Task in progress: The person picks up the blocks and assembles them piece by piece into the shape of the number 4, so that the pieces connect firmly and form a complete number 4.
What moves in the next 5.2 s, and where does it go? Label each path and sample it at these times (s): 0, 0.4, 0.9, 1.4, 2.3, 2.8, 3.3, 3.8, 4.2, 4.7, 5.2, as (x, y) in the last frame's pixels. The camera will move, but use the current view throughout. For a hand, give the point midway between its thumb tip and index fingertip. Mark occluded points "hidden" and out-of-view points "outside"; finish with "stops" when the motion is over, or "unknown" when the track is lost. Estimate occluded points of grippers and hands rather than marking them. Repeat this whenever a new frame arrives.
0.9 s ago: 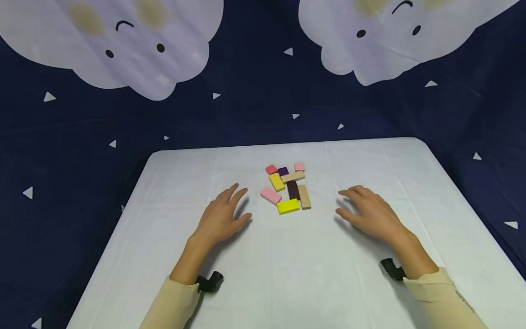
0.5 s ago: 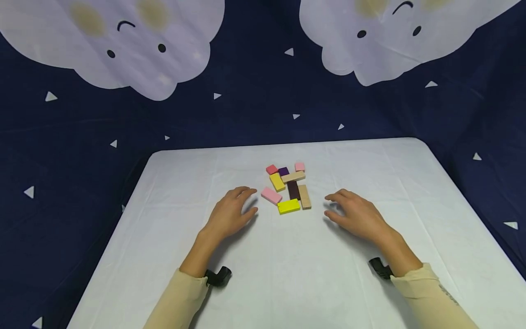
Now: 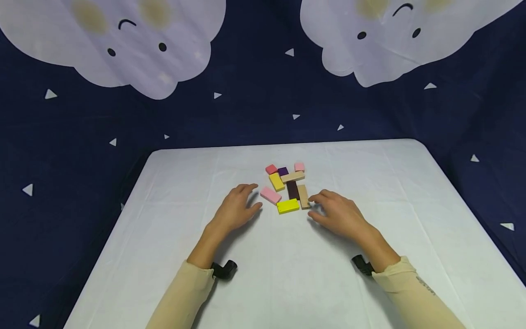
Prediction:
long pink rectangular block: (270, 196) (270, 196) (270, 196) (270, 196) (273, 196) (272, 196) (271, 196) (268, 197) (264, 200) (267, 212) (271, 220)
left hand: (260, 196) (270, 196) (274, 199) (275, 198) (275, 199) (274, 198) (274, 198) (271, 199) (267, 204) (270, 215) (273, 224)
right hand: (310, 209) (295, 208) (289, 211) (288, 211) (286, 207) (288, 208) stops

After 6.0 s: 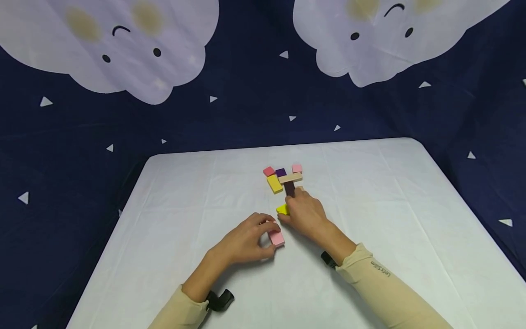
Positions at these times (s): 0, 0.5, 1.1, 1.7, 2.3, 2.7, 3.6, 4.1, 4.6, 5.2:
long pink rectangular block: (276, 237) (281, 246) (284, 248) stops
left hand: (277, 241) (282, 251) (285, 253) (285, 254) (286, 254) (287, 253) (282, 233) (274, 210) (269, 191) (266, 180)

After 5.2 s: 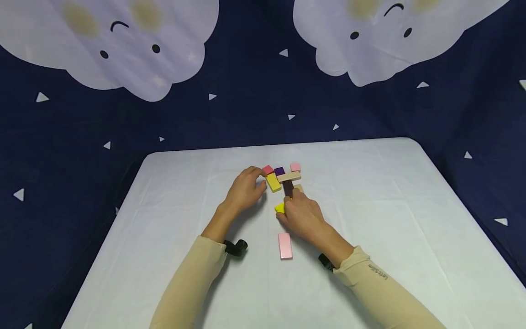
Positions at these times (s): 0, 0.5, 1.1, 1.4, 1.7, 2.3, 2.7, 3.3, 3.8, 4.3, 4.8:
left hand: (265, 179) (265, 170) (269, 167) stops
right hand: (285, 212) (285, 211) (285, 212) (285, 212) (285, 212) (285, 212) (285, 211) (286, 211) (285, 212) (284, 217) (283, 224)

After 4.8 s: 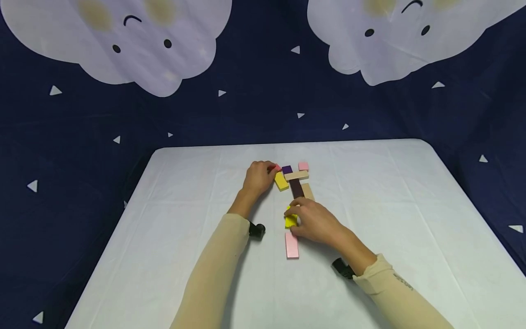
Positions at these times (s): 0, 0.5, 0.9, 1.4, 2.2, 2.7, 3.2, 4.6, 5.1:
small coral-red square block: (276, 168) (277, 168) (277, 168) (277, 168) (276, 168) (276, 168) (272, 169) (286, 184) (288, 194)
left hand: (277, 168) (277, 168) (277, 168) (277, 168) (278, 169) (277, 168) (274, 169) (286, 186) (289, 196)
right hand: (290, 224) (286, 230) (287, 234) stops

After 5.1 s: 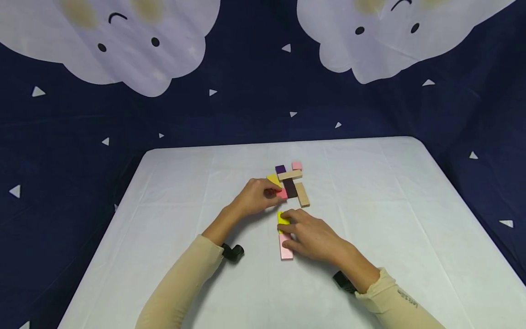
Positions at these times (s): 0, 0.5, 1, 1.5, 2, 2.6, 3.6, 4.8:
small coral-red square block: (282, 194) (281, 201) (282, 206) stops
pale yellow rectangular block: (274, 181) (274, 181) (274, 181) (274, 181) (274, 181) (274, 181) (274, 185) (265, 193)
left hand: (282, 196) (281, 204) (282, 206) (282, 206) (282, 206) (271, 187) (276, 188) (269, 195)

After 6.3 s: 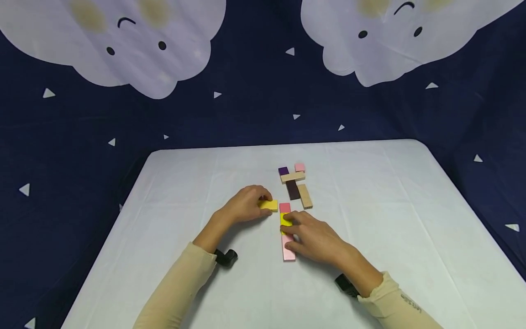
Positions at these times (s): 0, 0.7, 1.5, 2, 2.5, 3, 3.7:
left hand: (272, 207) (274, 210) (284, 218) (286, 229) stops
right hand: (284, 239) (284, 239) (284, 239) (284, 240) (284, 241) (284, 240) (289, 223)

